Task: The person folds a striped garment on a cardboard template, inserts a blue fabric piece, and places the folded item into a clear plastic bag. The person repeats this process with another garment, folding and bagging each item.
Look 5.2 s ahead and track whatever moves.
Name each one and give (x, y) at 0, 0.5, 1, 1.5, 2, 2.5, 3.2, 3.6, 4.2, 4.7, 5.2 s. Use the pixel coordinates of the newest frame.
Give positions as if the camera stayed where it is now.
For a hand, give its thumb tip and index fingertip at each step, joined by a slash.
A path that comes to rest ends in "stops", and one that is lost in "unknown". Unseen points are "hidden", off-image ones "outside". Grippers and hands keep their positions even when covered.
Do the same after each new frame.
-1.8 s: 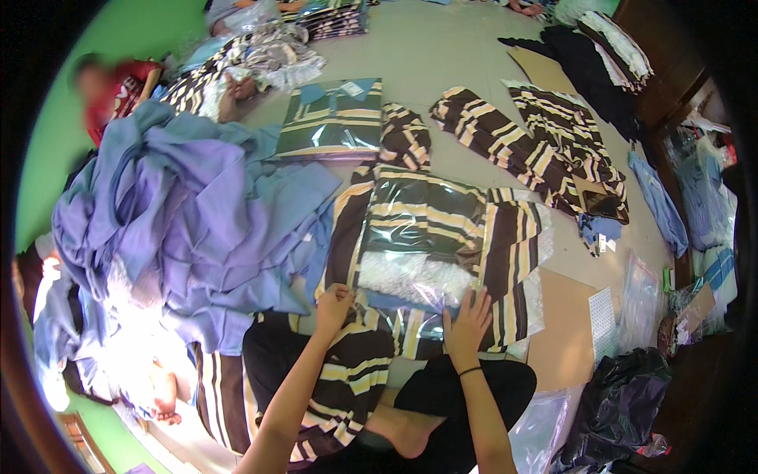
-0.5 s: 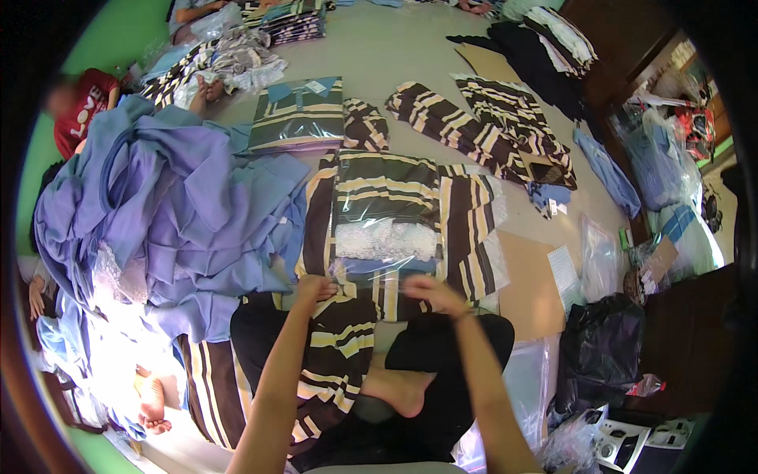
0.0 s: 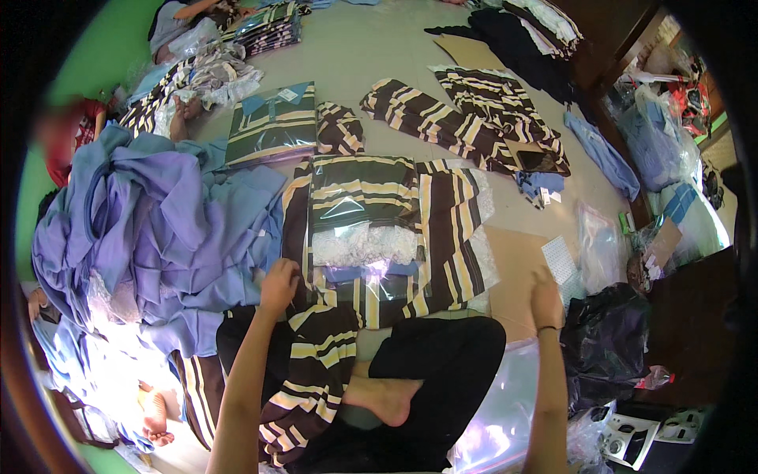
folded striped garment in clear plastic bag: (364, 222) (364, 221) (365, 226) (366, 226) (368, 224) (365, 225) (368, 243) (367, 256) stops
left hand: (296, 278)/(295, 270) (309, 286)/(309, 281) (306, 266)/(303, 268) (312, 266)/(305, 266) (331, 272)/(319, 252) (345, 286)/(319, 246) (321, 187)/(296, 160) (363, 260)/(359, 237) (366, 262)/(361, 238) (333, 281)/(314, 269) (339, 266)/(334, 275)
right hand: (535, 288)/(536, 276) (426, 283)/(427, 276) (431, 265)/(434, 266) (422, 266)/(430, 264) (346, 282)/(341, 261) (394, 284)/(406, 250) (403, 183)/(410, 159) (369, 260)/(378, 235) (371, 261)/(379, 237) (366, 306)/(374, 275) (388, 308)/(379, 286)

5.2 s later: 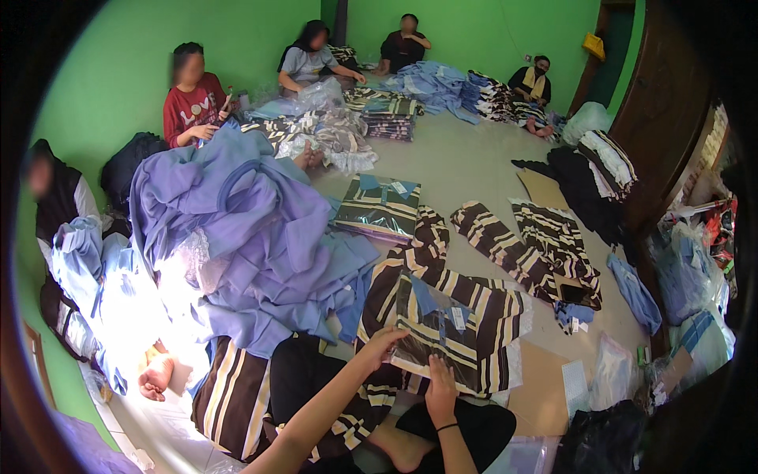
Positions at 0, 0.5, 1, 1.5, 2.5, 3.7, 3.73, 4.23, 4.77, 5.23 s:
folded striped garment in clear plastic bag: (436, 333) (461, 338) (432, 436) (476, 325) (379, 204) stops
brown and yellow striped shirt with blue collar: (488, 326) (488, 326) (488, 326) (488, 326) (488, 326) (438, 330) stops
left hand: (408, 332)/(400, 338) (416, 415)/(442, 388) outside (314, 358)/(299, 334) (308, 362)/(301, 342) (351, 342)/(339, 333) (352, 338)/(337, 329) (326, 330)/(319, 322) (390, 274)/(388, 263) (392, 246)/(389, 243)
right hand: (431, 378)/(431, 358) (502, 404)/(466, 393) (507, 429)/(493, 427) (538, 306)/(536, 303) (368, 228)/(367, 211) (480, 386)/(486, 372) (484, 385)/(492, 372) (508, 392)/(516, 391) (515, 320)/(517, 314) (511, 315)/(513, 312)

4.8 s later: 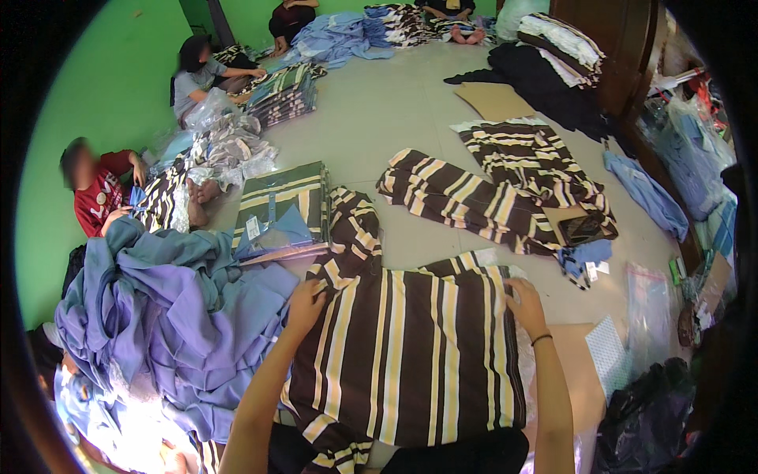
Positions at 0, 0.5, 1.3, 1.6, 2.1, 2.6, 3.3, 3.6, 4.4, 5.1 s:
brown and yellow striped shirt with blue collar: (409, 353) (403, 347) (401, 342) (401, 343) (391, 344) (383, 350) (390, 344) (394, 347) (374, 354) (394, 347)
left hand: (323, 295)/(317, 282) (309, 263)/(306, 259) (356, 301)/(348, 277) (338, 306)/(333, 287) (298, 366)/(290, 359) (309, 388)/(298, 386) (315, 393)/(304, 392) (322, 392)/(309, 393) (300, 393)/(277, 377) (343, 419)/(324, 377)
right hand: (507, 297)/(509, 286) (501, 288)/(503, 282) (468, 292)/(477, 266) (461, 297)/(472, 270) (374, 337)/(378, 320) (312, 308)/(310, 296) (312, 317)/(306, 299) (318, 314)/(316, 295) (298, 305)/(290, 286) (396, 369)/(387, 342)

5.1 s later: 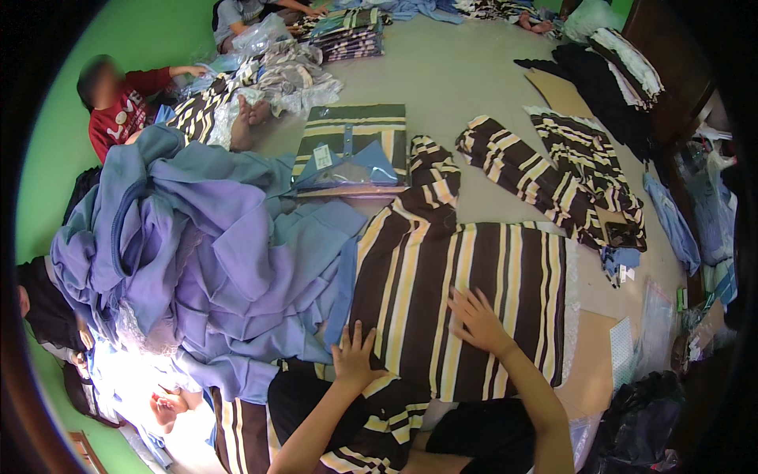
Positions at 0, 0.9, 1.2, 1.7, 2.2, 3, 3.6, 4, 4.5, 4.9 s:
brown and yellow striped shirt with blue collar: (456, 306) (463, 299) (469, 299) (480, 306) (478, 303) (457, 300) (464, 304) (463, 304) (452, 304) (452, 304)
brown cardboard sheet: (590, 361) (590, 361) (590, 361) (590, 361) (590, 361) (589, 360) (586, 362) (587, 361) (632, 356) (528, 292)
left hand: (385, 377)/(372, 330) (387, 204)/(383, 194) (416, 247)/(416, 223) (436, 350)/(440, 326) (473, 371)/(477, 349) (542, 369)/(541, 359) (533, 349)/(540, 346) (541, 354)/(543, 353) (584, 395)/(584, 363) (475, 342)/(476, 301)
right hand: (454, 329)/(451, 300) (557, 241)/(558, 239) (520, 281)/(535, 258) (531, 389)/(536, 370) (536, 376)/(567, 359) (538, 379)/(566, 356) (535, 373)/(566, 353) (547, 375)/(560, 361) (634, 369)/(634, 362) (481, 325)/(490, 299)

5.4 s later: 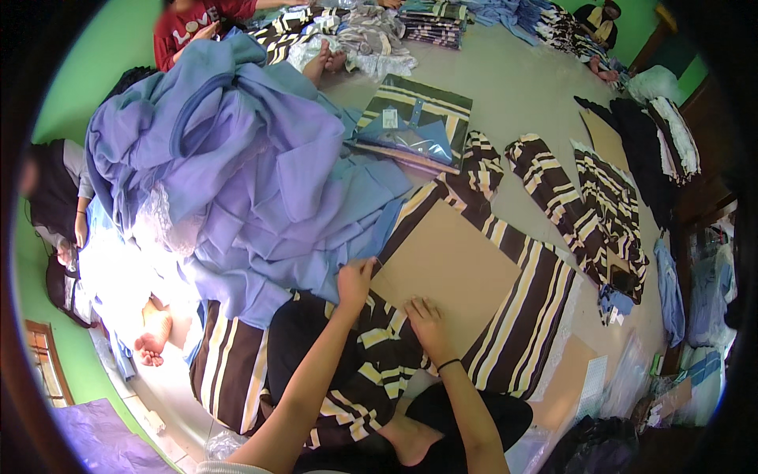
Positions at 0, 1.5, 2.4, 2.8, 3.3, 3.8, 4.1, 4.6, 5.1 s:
brown cardboard sheet: (447, 276) (446, 277) (452, 276) (432, 280) (433, 279) (431, 283) (434, 279) (433, 280) (439, 266)
left hand: (373, 262)/(368, 264) (355, 307)/(345, 296) (367, 309)/(360, 302) (358, 303)/(346, 302) (356, 307)/(343, 295) (409, 208)/(401, 201) (407, 195)/(398, 191) (360, 301)/(400, 261) (363, 292)/(403, 254)
right hand: (411, 319)/(410, 302) (452, 375)/(456, 363) (426, 338)/(433, 314) (419, 349)/(415, 328) (406, 318)/(413, 292) (382, 305)/(395, 264) (382, 305)/(395, 265) (392, 302)/(407, 268) (357, 459)/(360, 454)

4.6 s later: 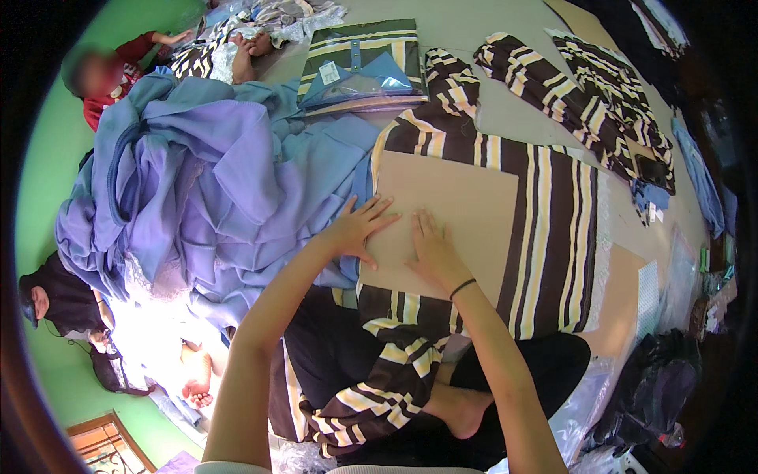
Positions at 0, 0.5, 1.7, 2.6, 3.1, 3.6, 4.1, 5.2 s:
brown and yellow striped shirt with blue collar: (471, 231) (475, 240) (484, 235) stops
brown cardboard sheet: (441, 225) (444, 206) stops
left hand: (371, 273)/(398, 216) (372, 262)/(400, 208) (382, 246)/(375, 233) (378, 241)/(369, 230) (382, 245)/(375, 234) (377, 244)/(369, 236) (383, 240)/(390, 232) (373, 244)/(378, 240)
right hand: (404, 263)/(408, 222) (407, 445)/(409, 439) (575, 314)/(577, 302) (560, 310)/(562, 293) (483, 118)/(494, 113) (589, 245)/(590, 241) (570, 255)/(577, 256) (594, 241)/(595, 234)

